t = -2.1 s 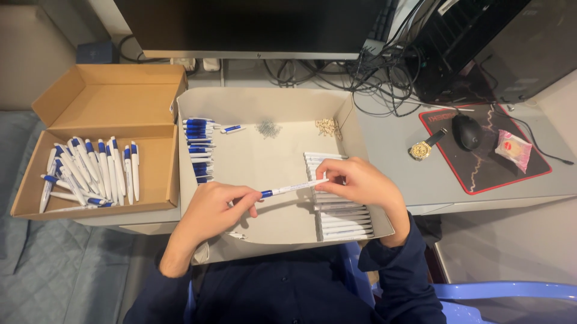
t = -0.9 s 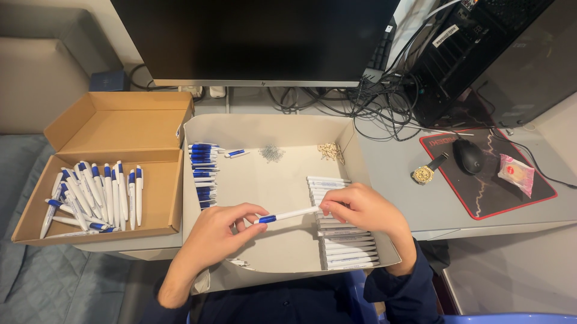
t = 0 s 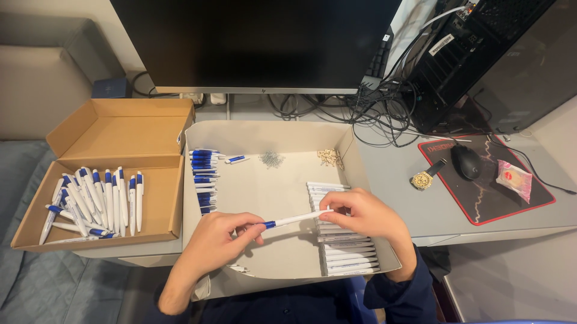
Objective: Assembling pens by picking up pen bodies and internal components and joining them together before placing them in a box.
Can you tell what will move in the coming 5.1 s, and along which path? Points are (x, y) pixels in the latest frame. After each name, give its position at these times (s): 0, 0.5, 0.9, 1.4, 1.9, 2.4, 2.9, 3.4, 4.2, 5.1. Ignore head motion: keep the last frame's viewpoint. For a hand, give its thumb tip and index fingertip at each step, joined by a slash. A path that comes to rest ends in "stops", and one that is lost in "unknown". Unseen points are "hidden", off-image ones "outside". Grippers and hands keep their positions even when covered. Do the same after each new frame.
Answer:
left hand: (261, 227)/(264, 236) (261, 226)/(264, 238) (263, 232)/(268, 220) (262, 228)/(267, 229) (260, 224)/(262, 239) (258, 222)/(262, 240) (264, 236)/(268, 220) (261, 231)/(266, 224) (261, 228)/(269, 229) (263, 232)/(268, 217)

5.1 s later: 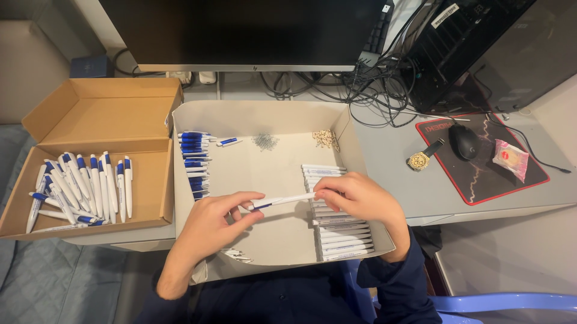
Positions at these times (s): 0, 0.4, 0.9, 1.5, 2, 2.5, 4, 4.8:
left hand: (256, 216)/(261, 200) (254, 217)/(257, 205) (256, 216)/(259, 208) (256, 216)/(261, 210) (255, 213)/(260, 214) (253, 210)/(257, 222) (255, 213)/(263, 214) (252, 208)/(255, 226)

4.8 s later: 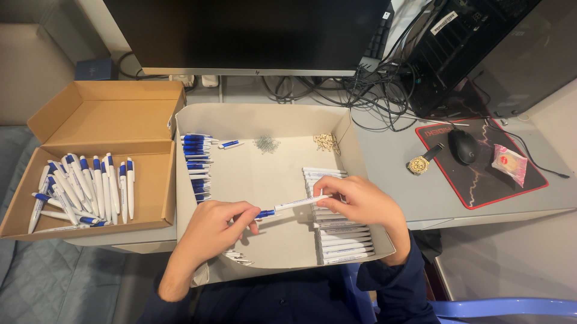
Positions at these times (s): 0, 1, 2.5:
blue and white pen top with clip: (264, 214) (241, 148) hidden
left hand: (254, 209)/(257, 228) (232, 155)/(238, 148) (312, 129)/(317, 131)

